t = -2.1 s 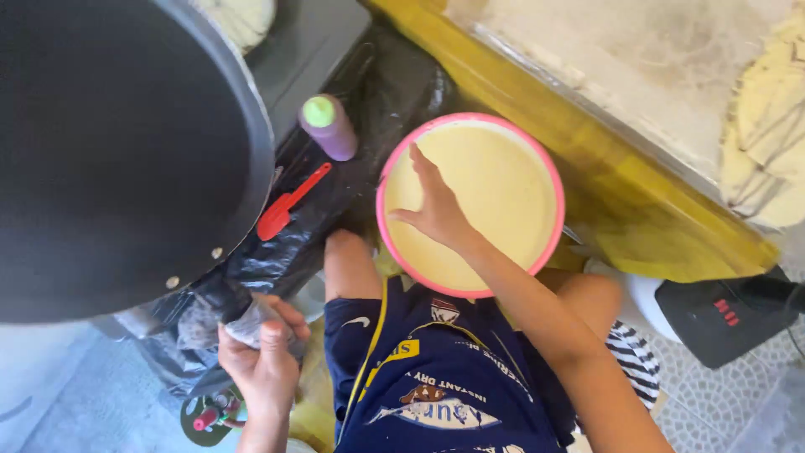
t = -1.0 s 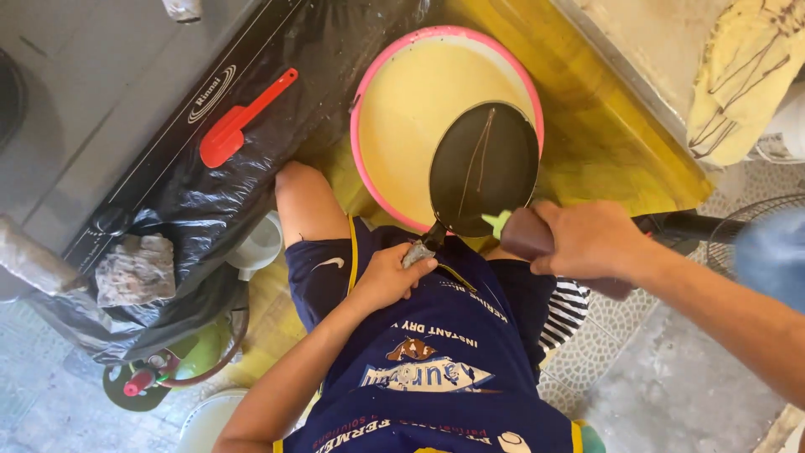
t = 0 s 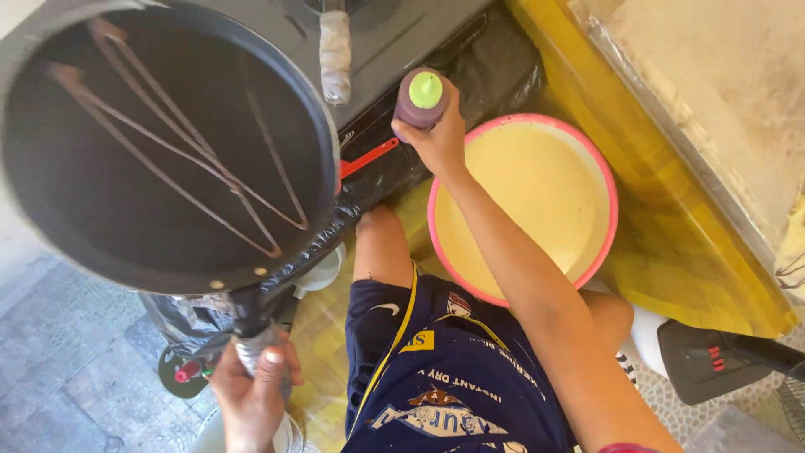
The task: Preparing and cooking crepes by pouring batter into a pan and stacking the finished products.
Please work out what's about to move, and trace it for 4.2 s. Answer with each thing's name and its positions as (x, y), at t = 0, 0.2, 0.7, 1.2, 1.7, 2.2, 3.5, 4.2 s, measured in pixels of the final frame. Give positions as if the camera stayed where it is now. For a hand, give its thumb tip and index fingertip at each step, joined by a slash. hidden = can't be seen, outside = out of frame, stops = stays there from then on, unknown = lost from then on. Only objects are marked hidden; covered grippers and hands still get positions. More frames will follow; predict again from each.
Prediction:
black frying pan with wrapped handle: (170, 145) (332, 155) (494, 204) (517, 188) (524, 180) (516, 165) (547, 216) (542, 222)
ladle with green handle: (569, 296) (571, 289) (575, 273) (630, 288) (643, 267) (654, 264) (661, 267) (575, 297)
left hand: (278, 347)/(286, 341) (346, 340)/(345, 339) (441, 294)/(421, 311) (455, 259)/(425, 261) (478, 245)/(465, 262) (470, 271)/(471, 281) (486, 285)/(460, 279) (468, 273)/(448, 276)
right hand: (393, 128)/(435, 75) (457, 181)/(481, 141) (599, 287)/(598, 290) (675, 334)/(683, 318) (685, 328)/(688, 302) (706, 339)/(707, 313) (669, 334)/(688, 318) (598, 321)/(594, 315)

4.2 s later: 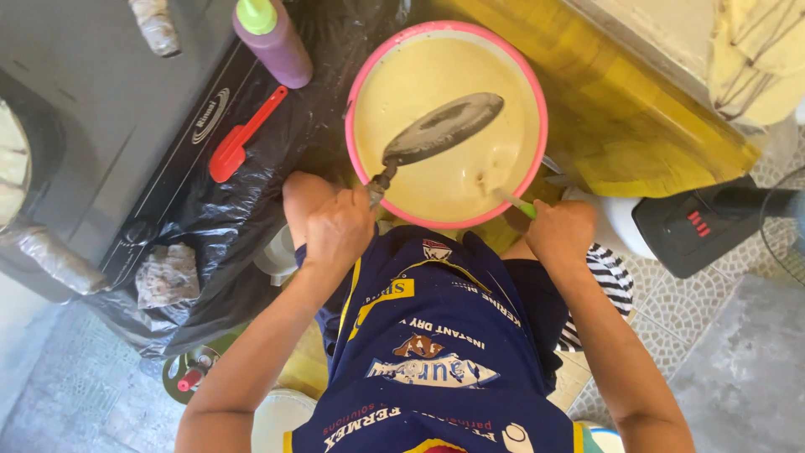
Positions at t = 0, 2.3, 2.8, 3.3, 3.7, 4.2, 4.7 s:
black frying pan with wrapped handle: (443, 128) outside outside stops
black frying pan with wrapped handle: (10, 164) (512, 71) (797, 21) outside outside (83, 158) (321, 145)
chocolate squeeze bottle with green cap: (274, 40) (274, 40) (274, 40) (274, 40) (274, 40) (276, 49) (396, 100)
ladle with green handle: (511, 199) (517, 218) stops
crepe with chocolate lines: (10, 161) (513, 69) (725, 67) (759, 51) stops
left hand: (375, 198)/(358, 208) (64, 286)/(36, 279) unknown
right hand: (540, 216)/(537, 212) (562, 224)/(519, 198) (736, 154)/outside (779, 132)/outside (515, 163)/(464, 173) (263, 109)/(303, 25) (370, 140)/(377, 68)

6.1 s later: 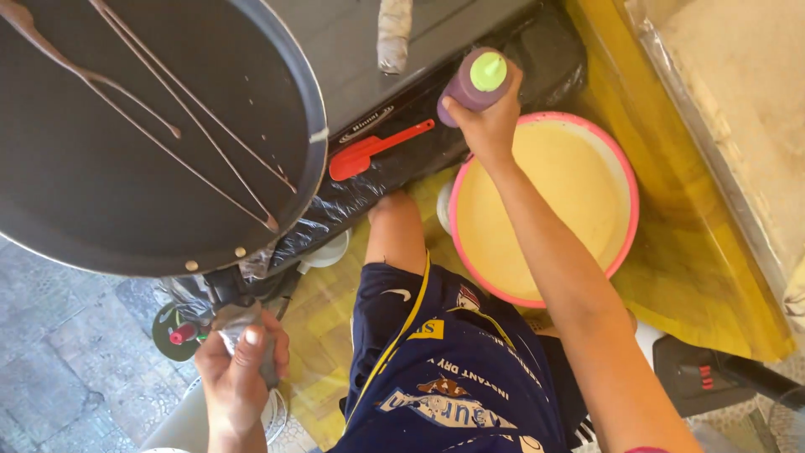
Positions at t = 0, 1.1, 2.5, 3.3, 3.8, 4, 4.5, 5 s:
black frying pan with wrapped handle: (138, 113) (215, 109) (195, 115) (498, 194) (532, 186) (551, 188) (568, 182) (555, 168)
chocolate squeeze bottle with green cap: (475, 87) (425, 109) (416, 118) (360, 155) stops
ladle with green handle: (581, 318) (581, 318) (581, 318) (571, 297) (660, 282) (640, 282) (668, 260) (700, 270)
red silicone spatula: (377, 148) (396, 154) (487, 82) stops
left hand: (254, 330)/(275, 327) (292, 330)/(310, 327) (279, 345)/(302, 341) (432, 298)/(422, 314) (458, 264)/(431, 280) (478, 245)/(442, 243) (502, 235)/(484, 253) (494, 268)/(493, 282)
right hand: (447, 101)/(496, 61) (375, 172)/(362, 155) (390, 141)/(431, 96) (586, 309)/(580, 326) (706, 331)/(703, 314) (690, 350)/(689, 321) (718, 346)/(714, 303) (766, 374)/(755, 329)

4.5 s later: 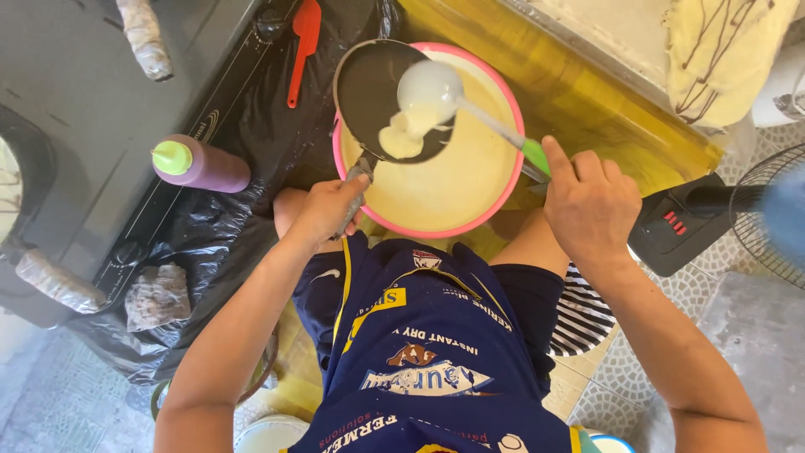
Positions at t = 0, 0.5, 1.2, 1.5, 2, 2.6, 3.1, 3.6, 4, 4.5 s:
black frying pan with wrapped handle: (395, 102) (395, 98) (464, 148) (472, 137) (450, 131) (443, 127) (421, 130) (415, 122) (402, 104) outside
black frying pan with wrapped handle: (145, 38) (145, 38) (145, 38) (145, 38) (145, 38) (145, 38) (145, 38) (145, 38) outside outside
ladle with green handle: (491, 123) (485, 113) (505, 139) (554, 117) (565, 121) (496, 203) (467, 222) (476, 226) (483, 229) (491, 233)
left hand: (365, 178)/(363, 202) (392, 213)/(402, 227) (421, 217)/(403, 242) (419, 236)/(410, 250) (404, 228)/(393, 243) (341, 206)/(337, 217) (338, 212)/(343, 224) (388, 213)/(374, 226) (381, 204)/(381, 226) (178, 4)/(203, 31)
right hand: (575, 178)/(549, 141) (590, 177)/(558, 141) (569, 205)/(565, 161) (618, 202)/(614, 153) (615, 204)/(621, 157) (529, 225)/(521, 220) (487, 254)/(467, 215) (312, 169)/(310, 152) (125, 10)/(131, 34) (428, 16)/(387, 9)

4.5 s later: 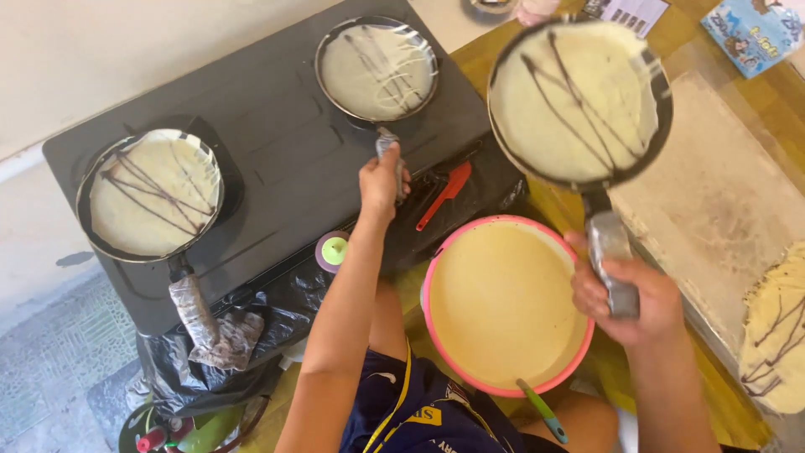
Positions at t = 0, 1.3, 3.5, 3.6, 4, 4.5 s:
black frying pan with wrapped handle: (580, 103) outside (507, 202) (500, 204) (522, 204) (552, 217)
crepe with chocolate lines: (576, 103) outside (778, 333) (775, 333) (768, 334) (798, 336)
left hand: (394, 144)/(398, 164) (499, 347)/(492, 337) (457, 343)/(466, 340) (465, 353)/(453, 341) (489, 355)/(476, 345) (511, 367)/(501, 353)
right hand: (607, 266)/(570, 240) (800, 411)/outside outside outside (775, 296)/(753, 291) (778, 298)/(766, 268)

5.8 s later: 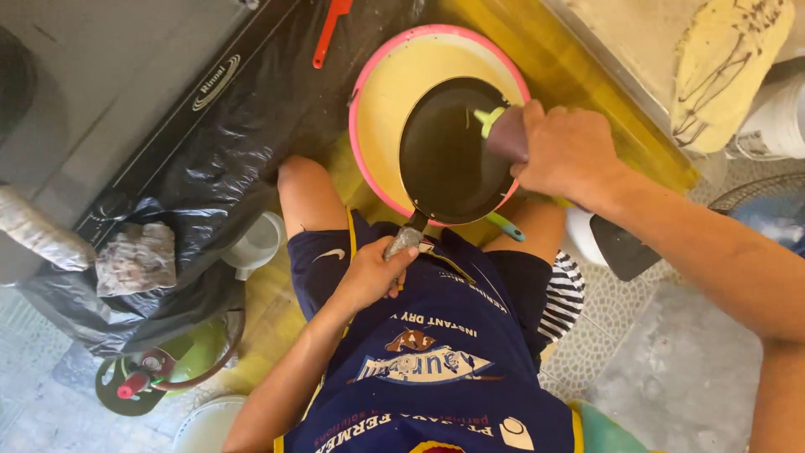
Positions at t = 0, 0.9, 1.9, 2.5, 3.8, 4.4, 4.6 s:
black frying pan with wrapped handle: (459, 151) (172, 90) (413, 120) (443, 93) (472, 52) (504, 115) (501, 112)
chocolate squeeze bottle with green cap: (518, 136) (380, 89) (231, 102) stops
ladle with green handle: (504, 225) (504, 225) (500, 183) (550, 164) (525, 115) (537, 115) (588, 102)
left hand: (414, 251)/(408, 263) (232, 241)/(237, 238) (380, 217)/(368, 240) (392, 173)/(364, 196) (425, 159)/(427, 184) (442, 196)/(427, 211) (434, 211)/(429, 221)
right hand: (505, 186)/(529, 140) (359, 118)/(381, 69) (531, 191)/(532, 195) (617, 208)/(610, 181) (609, 175)/(593, 149) (580, 189)/(590, 159) (617, 183)/(633, 148)

